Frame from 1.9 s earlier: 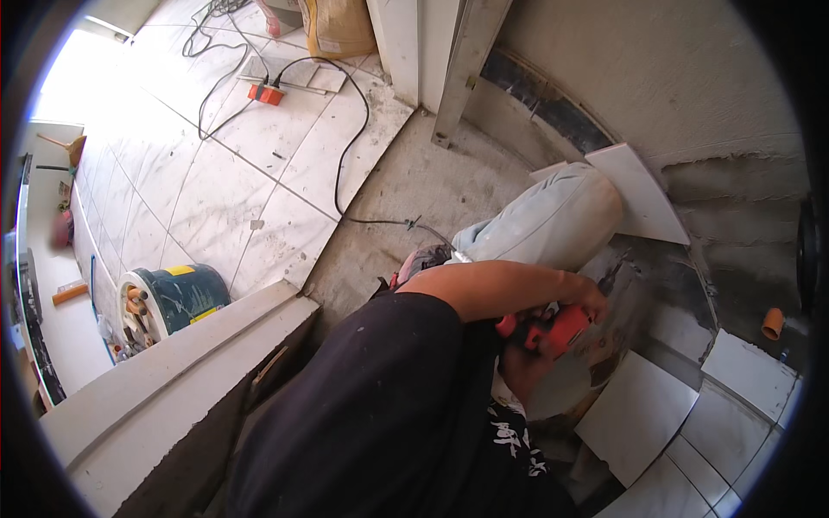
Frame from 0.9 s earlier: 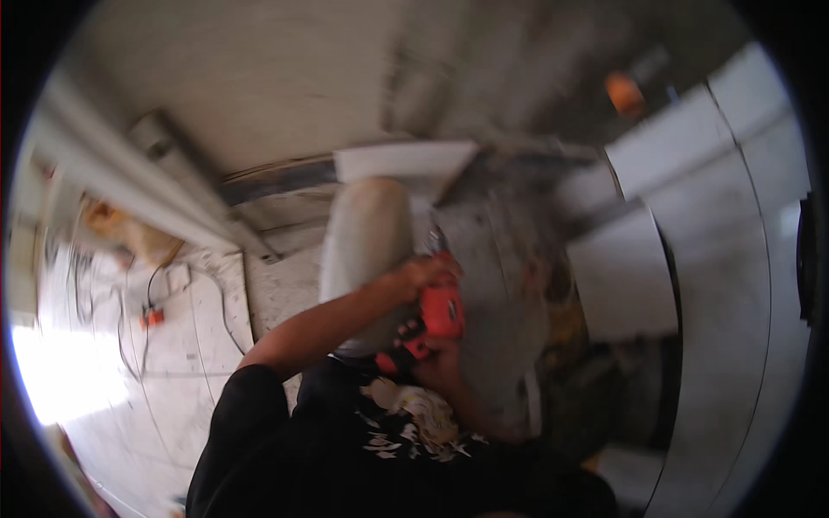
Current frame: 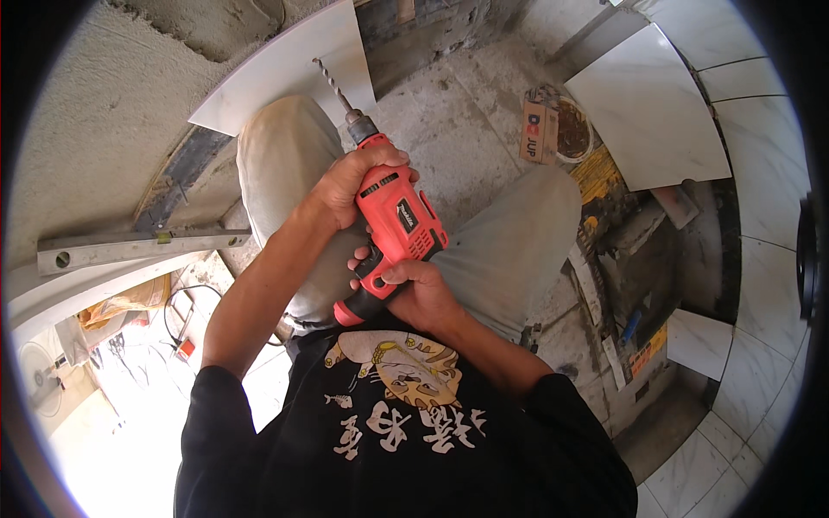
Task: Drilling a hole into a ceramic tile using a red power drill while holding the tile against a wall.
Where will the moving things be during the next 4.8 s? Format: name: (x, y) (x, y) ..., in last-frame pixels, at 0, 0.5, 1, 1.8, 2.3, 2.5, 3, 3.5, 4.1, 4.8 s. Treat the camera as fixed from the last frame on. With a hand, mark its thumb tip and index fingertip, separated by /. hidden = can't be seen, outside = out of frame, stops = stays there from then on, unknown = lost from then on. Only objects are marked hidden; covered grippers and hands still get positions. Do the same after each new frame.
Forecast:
left hand: (402, 153)/(404, 162) (397, 154)/(404, 164) (388, 161)/(403, 166) (367, 167)/(395, 168) (369, 169)/(397, 168) (374, 168)/(400, 168) (384, 165)/(403, 167) (375, 167)/(400, 168) (386, 164)/(404, 165) (380, 162)/(401, 162)
right hand: (389, 278)/(370, 234) (378, 283)/(362, 242) (374, 282)/(364, 261) (358, 285)/(356, 271) (360, 287)/(357, 271) (363, 285)/(361, 269) (377, 286)/(365, 259) (364, 284)/(363, 270) (379, 287)/(370, 264) (369, 278)/(366, 265)

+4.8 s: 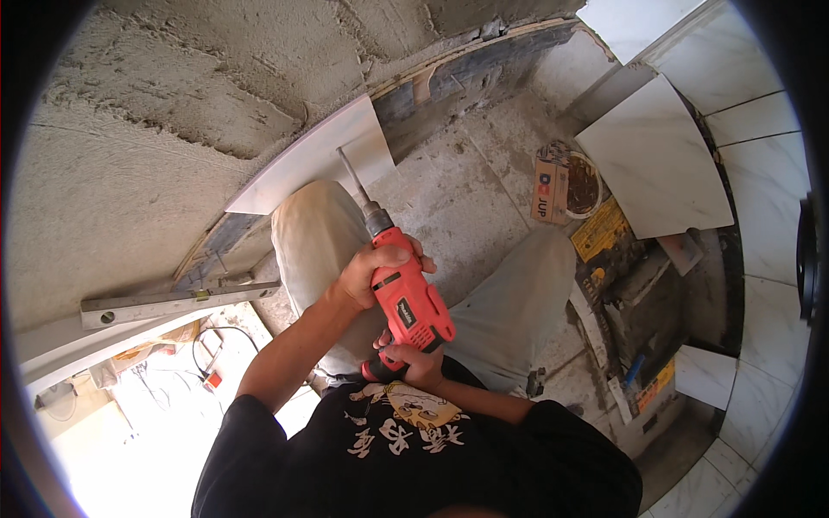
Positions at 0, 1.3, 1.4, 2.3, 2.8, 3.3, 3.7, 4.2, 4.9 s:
left hand: (400, 254)/(418, 250) (416, 247)/(423, 243) (416, 246)/(423, 243) (417, 248)/(426, 244) (403, 254)/(423, 251) (406, 253)/(421, 248) (404, 249)/(421, 247) (399, 254)/(418, 250) (407, 250)/(424, 250)
right hand: (391, 349)/(388, 337) (409, 340)/(397, 315) (409, 340)/(397, 314) (409, 339)/(399, 315) (391, 346)/(393, 334) (395, 344)/(394, 332) (395, 344)/(393, 324) (386, 347)/(390, 336) (397, 347)/(396, 326)

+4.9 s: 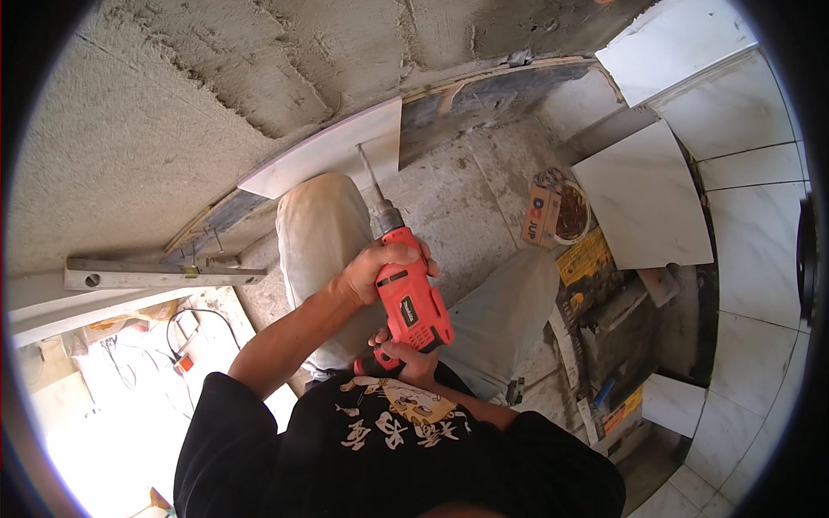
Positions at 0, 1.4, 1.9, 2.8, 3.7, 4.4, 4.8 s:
left hand: (412, 252)/(426, 254) (418, 250)/(426, 248) (415, 246)/(425, 251) (415, 243)/(423, 245) (394, 254)/(417, 255) stops
right hand: (388, 346)/(389, 325) (397, 339)/(392, 323) (395, 337)/(390, 314) (391, 338)/(388, 309) (373, 343)/(377, 340) (376, 346)/(379, 337) (380, 345)/(380, 330)

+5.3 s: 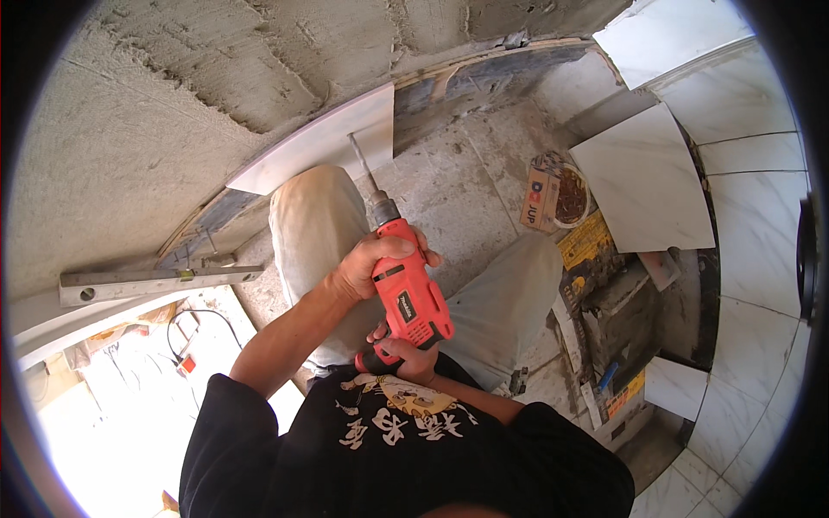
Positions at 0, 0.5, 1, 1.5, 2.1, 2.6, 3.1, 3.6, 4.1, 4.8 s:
right hand: (386, 340)/(387, 327) (392, 338)/(389, 320) (374, 340)/(374, 331) (374, 343)/(375, 333) (389, 342)/(386, 320) (398, 336)/(391, 314) (396, 336)/(391, 314) (378, 337)/(382, 326) (379, 340)/(383, 324) (397, 332)/(392, 306)

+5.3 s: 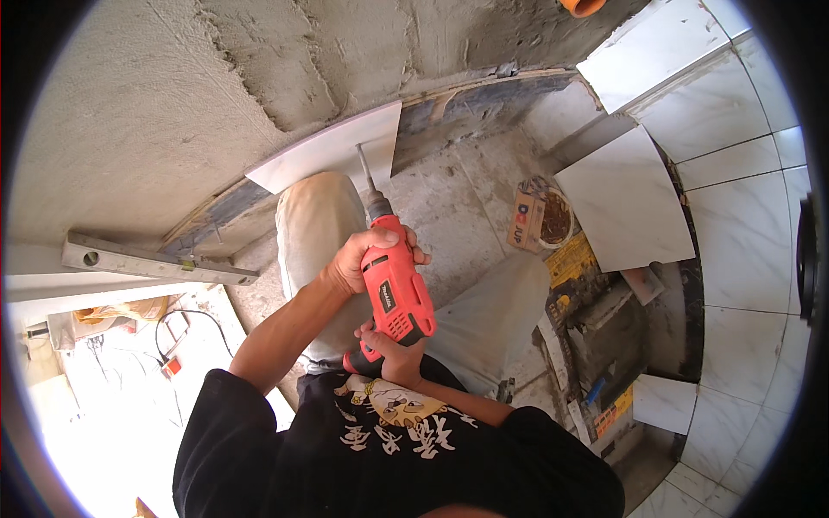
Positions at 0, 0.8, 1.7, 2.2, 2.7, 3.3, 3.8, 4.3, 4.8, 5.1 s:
left hand: (391, 237)/(411, 240) (396, 243)/(416, 247) (414, 240)/(418, 246) (413, 241)/(416, 246) (409, 237)/(421, 243) (389, 237)/(410, 241) (405, 240)/(419, 245) (414, 238)/(418, 246) stops
right hand: (369, 329)/(373, 320) (372, 333)/(376, 326) (390, 328)/(383, 305) (388, 330)/(381, 309) (384, 330)/(384, 309) (365, 329)/(371, 324) (380, 332)/(383, 313) (390, 327)/(382, 306) stops

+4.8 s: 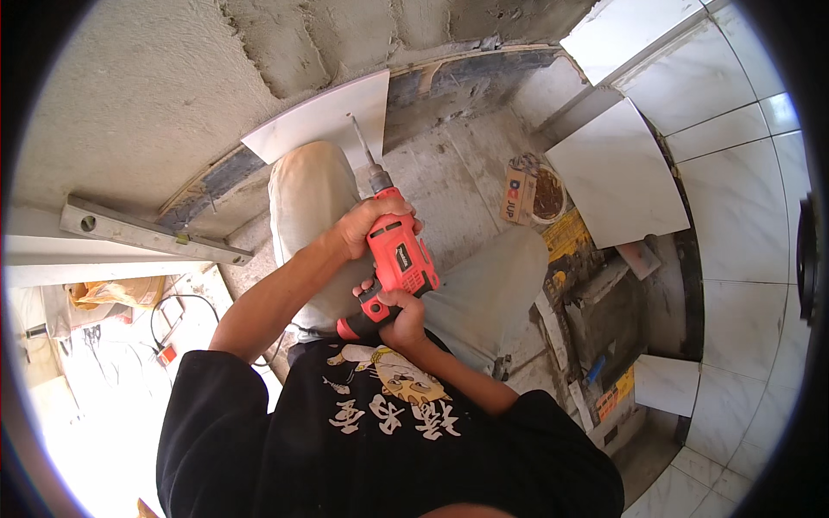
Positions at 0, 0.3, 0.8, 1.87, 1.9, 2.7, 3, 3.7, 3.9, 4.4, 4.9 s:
left hand: (410, 206)/(412, 215) (408, 203)/(410, 212) (410, 195)/(414, 207) (394, 193)/(411, 201) (391, 193)/(409, 201) (385, 198)/(407, 202) (398, 197)/(413, 205) (411, 200)/(417, 210) (411, 200)/(417, 207) (404, 200)/(414, 206) (391, 197)/(408, 203)
right hand: (385, 297)/(376, 271) (384, 295)/(376, 269) (388, 289)/(380, 267) (375, 290)/(379, 272) (372, 290)/(377, 274) (368, 293)/(374, 286) (383, 296)/(381, 277) (397, 292)/(384, 266) (397, 291)/(388, 270) (389, 296)/(384, 272) (370, 292)/(376, 280)

